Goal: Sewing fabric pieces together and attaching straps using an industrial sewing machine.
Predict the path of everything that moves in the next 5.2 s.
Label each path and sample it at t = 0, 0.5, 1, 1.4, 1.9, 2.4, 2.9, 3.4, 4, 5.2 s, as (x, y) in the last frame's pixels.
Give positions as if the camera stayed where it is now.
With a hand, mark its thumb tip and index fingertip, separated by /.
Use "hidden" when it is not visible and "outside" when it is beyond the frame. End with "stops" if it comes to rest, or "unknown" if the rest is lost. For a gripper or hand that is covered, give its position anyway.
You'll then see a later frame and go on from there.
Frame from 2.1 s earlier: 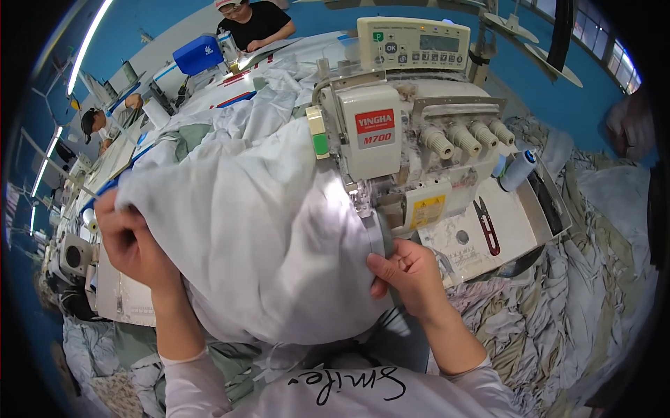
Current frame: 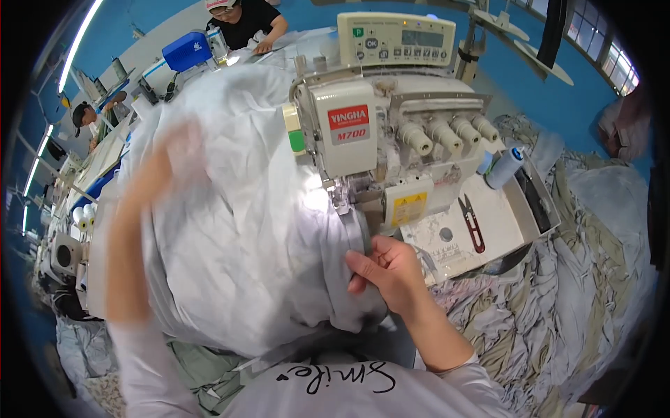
large light grey and green fabric cover: (246, 219) (233, 242) (237, 252) (233, 262) (230, 235) (237, 232) (240, 228) (227, 207) (214, 203) (205, 198)
left hand: (198, 173)/(198, 141) (172, 248)/(172, 240) (267, 367)/(259, 358) (323, 367)/(334, 359) (243, 312)/(234, 304) (152, 225)/(160, 221) (119, 123)/(127, 121) (118, 31)/(118, 33) (103, 35)/(94, 43) (324, 277)/(359, 258)
right hand: (353, 255)/(359, 262) (352, 262)/(353, 263) (357, 250)/(353, 252) (356, 250)/(357, 255) (353, 255)/(351, 258) (353, 261)/(353, 263) (350, 264)/(351, 262) (351, 263)/(364, 272) (344, 272)/(342, 268) (360, 257)/(359, 264)

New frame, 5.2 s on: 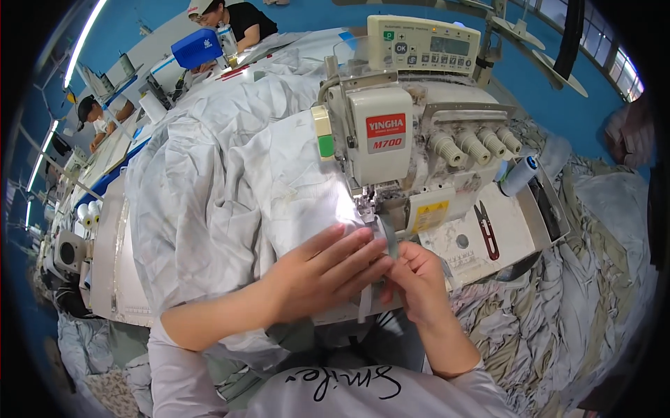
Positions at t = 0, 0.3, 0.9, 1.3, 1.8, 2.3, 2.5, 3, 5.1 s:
large light grey and green fabric cover: (230, 193) (235, 186) (212, 181) (207, 205) (210, 201) (209, 201) (210, 195) (213, 202) (273, 223)
white ribbon strap: (365, 301) (332, 315) (313, 203) (276, 263) (262, 286) (322, 319) (328, 311) (318, 311) hidden
left hand: (348, 277)/(384, 260) (343, 278)/(361, 274) (314, 184)/(310, 184) (284, 224)/(306, 207) (273, 255)/(308, 232) (313, 278)/(359, 250) (319, 269)/(366, 240) (325, 266)/(364, 241) (199, 182)/(205, 171)
right hand: (385, 259)/(383, 266) (381, 257)/(386, 271) (296, 345)/(300, 331) (428, 344)/(427, 334) (344, 361)/(343, 344) (373, 286)/(375, 266) (389, 280)/(409, 252) (378, 283)/(377, 285) (373, 265)/(383, 274)

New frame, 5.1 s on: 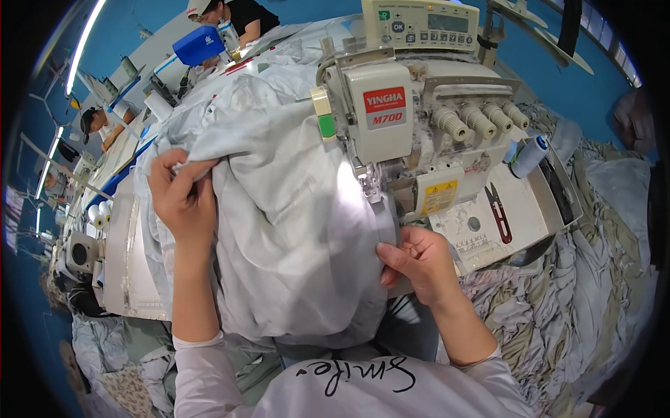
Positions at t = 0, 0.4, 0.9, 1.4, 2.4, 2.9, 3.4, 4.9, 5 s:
large light grey and green fabric cover: (277, 209) (275, 206) (246, 241) (244, 264) (187, 279) (295, 233) (317, 246) (263, 224) (263, 223)
left hand: (203, 173)/(208, 160) (210, 114)/(213, 98) (319, 335)/(311, 324) (307, 353)/(299, 348) (172, 333)/(141, 274) (336, 376)/(332, 344) (369, 355)/(363, 349) (248, 327)/(242, 320) (232, 329)/(225, 327)
right hand: (382, 248)/(392, 258) (385, 249)/(392, 258) (348, 321)/(358, 324) (315, 356)/(306, 351) (372, 192)/(358, 172) (403, 350)/(403, 337) (386, 303)/(387, 296) (386, 240)/(387, 253) (386, 240)/(387, 252)

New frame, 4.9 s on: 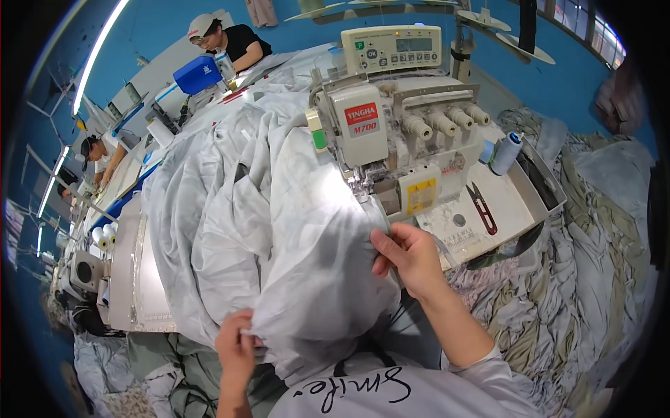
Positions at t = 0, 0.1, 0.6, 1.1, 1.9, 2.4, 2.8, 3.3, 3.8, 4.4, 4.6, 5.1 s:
large light grey and green fabric cover: (267, 230) (268, 229) (271, 225) (278, 223) (264, 201) (263, 209) (267, 213) (259, 210) (274, 214) (255, 201) (258, 194) (270, 204)
left hand: (255, 331)/(249, 324) (240, 332)/(233, 330) (196, 264)/(187, 268) (170, 168)/(171, 180) (150, 47)/(157, 46) (268, 314)/(265, 306) (211, 244)/(211, 245) (266, 287)/(265, 282) (195, 188)/(194, 180) (143, 85)/(137, 81) (153, 52)/(147, 45) (274, 264)/(259, 232)

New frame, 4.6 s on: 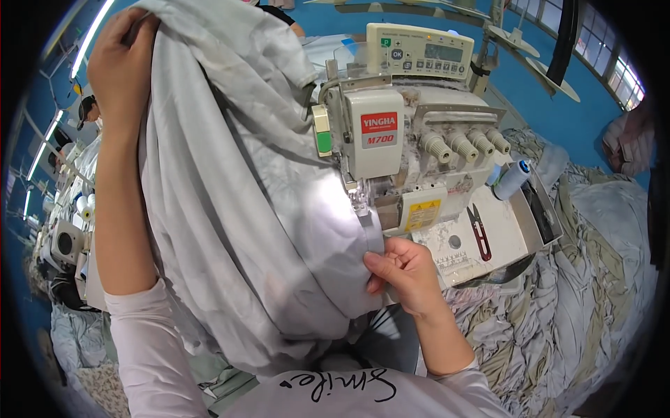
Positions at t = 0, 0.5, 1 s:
large light grey and green fabric cover: (246, 199) (258, 204) (266, 222)
left hand: (149, 19)/(145, 11) (256, 267)/(242, 231) (177, 156)/(171, 140)

